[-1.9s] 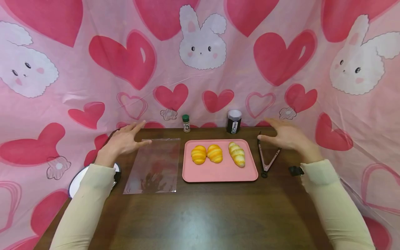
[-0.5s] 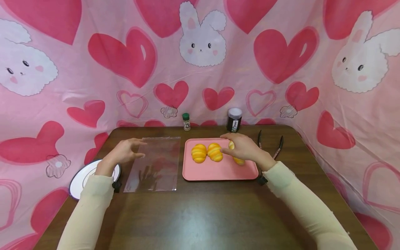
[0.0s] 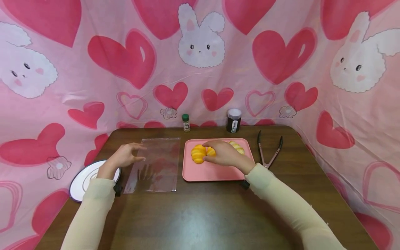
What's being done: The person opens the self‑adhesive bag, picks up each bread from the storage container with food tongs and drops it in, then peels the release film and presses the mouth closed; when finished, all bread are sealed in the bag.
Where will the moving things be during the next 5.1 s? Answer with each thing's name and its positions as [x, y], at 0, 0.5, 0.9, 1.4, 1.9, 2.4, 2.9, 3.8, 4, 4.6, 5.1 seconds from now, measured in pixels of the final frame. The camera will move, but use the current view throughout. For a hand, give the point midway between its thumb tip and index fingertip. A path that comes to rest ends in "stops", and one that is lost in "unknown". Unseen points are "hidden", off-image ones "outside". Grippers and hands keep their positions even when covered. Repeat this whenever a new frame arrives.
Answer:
left hand: [143, 155] [144, 157] [145, 158] [143, 161] [143, 165] [145, 163] [145, 164] [144, 160] [145, 157] [147, 151] [154, 148]
right hand: [203, 153] [188, 160] [181, 164] [175, 169] [175, 176] [173, 179] [173, 179] [173, 176] [174, 174] [184, 156] [190, 147]

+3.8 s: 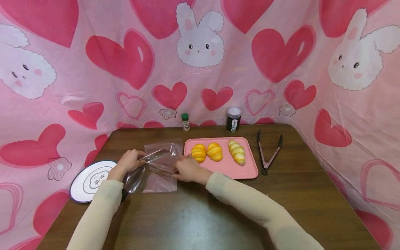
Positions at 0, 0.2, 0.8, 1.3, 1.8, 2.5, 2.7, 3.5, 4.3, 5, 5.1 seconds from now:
clear plastic self-adhesive bag: [157, 166] [157, 165] [156, 168] [159, 162] [161, 163] [164, 162] [165, 163] [168, 166] [172, 165] stops
left hand: [144, 161] [144, 157] [147, 152] [154, 149] [159, 150] [158, 152] [158, 154] [179, 152] stops
right hand: [173, 176] [174, 174] [184, 156] [189, 147] [190, 152] [193, 155] [191, 154] [185, 152] [184, 152] [184, 150] [185, 149]

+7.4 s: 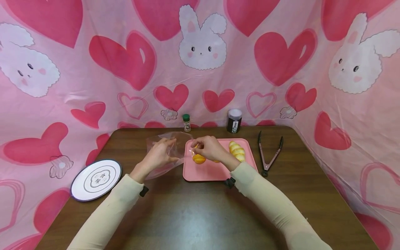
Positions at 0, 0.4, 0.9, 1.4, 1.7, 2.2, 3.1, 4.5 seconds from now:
right hand: [192, 151] [194, 148] [216, 145] [239, 145] [251, 148] [265, 153] [272, 161] [279, 156]

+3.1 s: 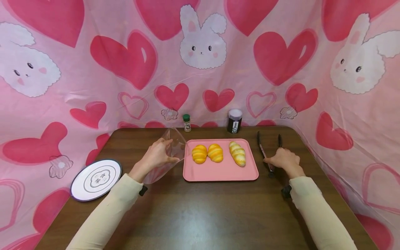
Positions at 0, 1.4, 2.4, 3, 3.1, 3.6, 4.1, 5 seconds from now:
metal food tongs with black tips: [271, 152] [271, 150] [271, 146] [258, 141] [252, 142] [232, 149] [220, 153] [215, 153]
right hand: [273, 161] [280, 157] [280, 150] [266, 145] [261, 146] [241, 150] [227, 153] [222, 155]

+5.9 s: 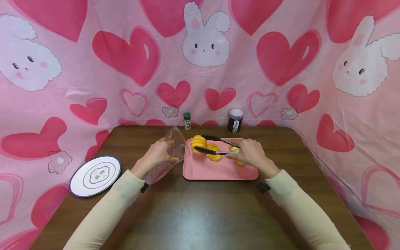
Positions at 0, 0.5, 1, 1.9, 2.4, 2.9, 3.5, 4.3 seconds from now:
metal food tongs with black tips: [220, 147] [218, 142] [209, 147] [210, 153] [211, 153] [210, 154] [208, 162] [208, 162]
golden-orange croissant: [199, 144] [195, 139] [183, 145] [185, 155] [187, 152] [187, 155] [186, 164] [188, 164]
left hand: [175, 152] [175, 156] [174, 160] [176, 153] [179, 154] [181, 153] [181, 163] [183, 162]
right hand: [227, 149] [228, 147] [218, 150] [218, 156] [217, 155] [215, 156] [213, 165] [216, 165]

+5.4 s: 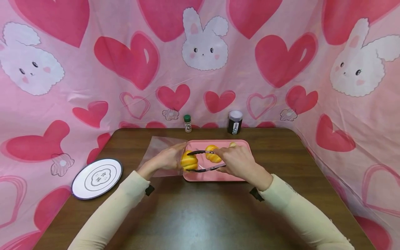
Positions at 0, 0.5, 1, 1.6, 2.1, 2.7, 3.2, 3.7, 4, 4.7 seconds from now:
clear plastic self-adhesive bag: [168, 157] [164, 156] [170, 163] [172, 163] [175, 162] [176, 161] [177, 165] stops
golden-orange croissant: [189, 161] [186, 162] [187, 164] [187, 165] [185, 164] [180, 165] [182, 168] [180, 171] [178, 170] [181, 170]
left hand: [185, 158] [185, 159] [185, 159] [184, 159] [188, 157] [191, 155] [191, 155] [192, 155] stops

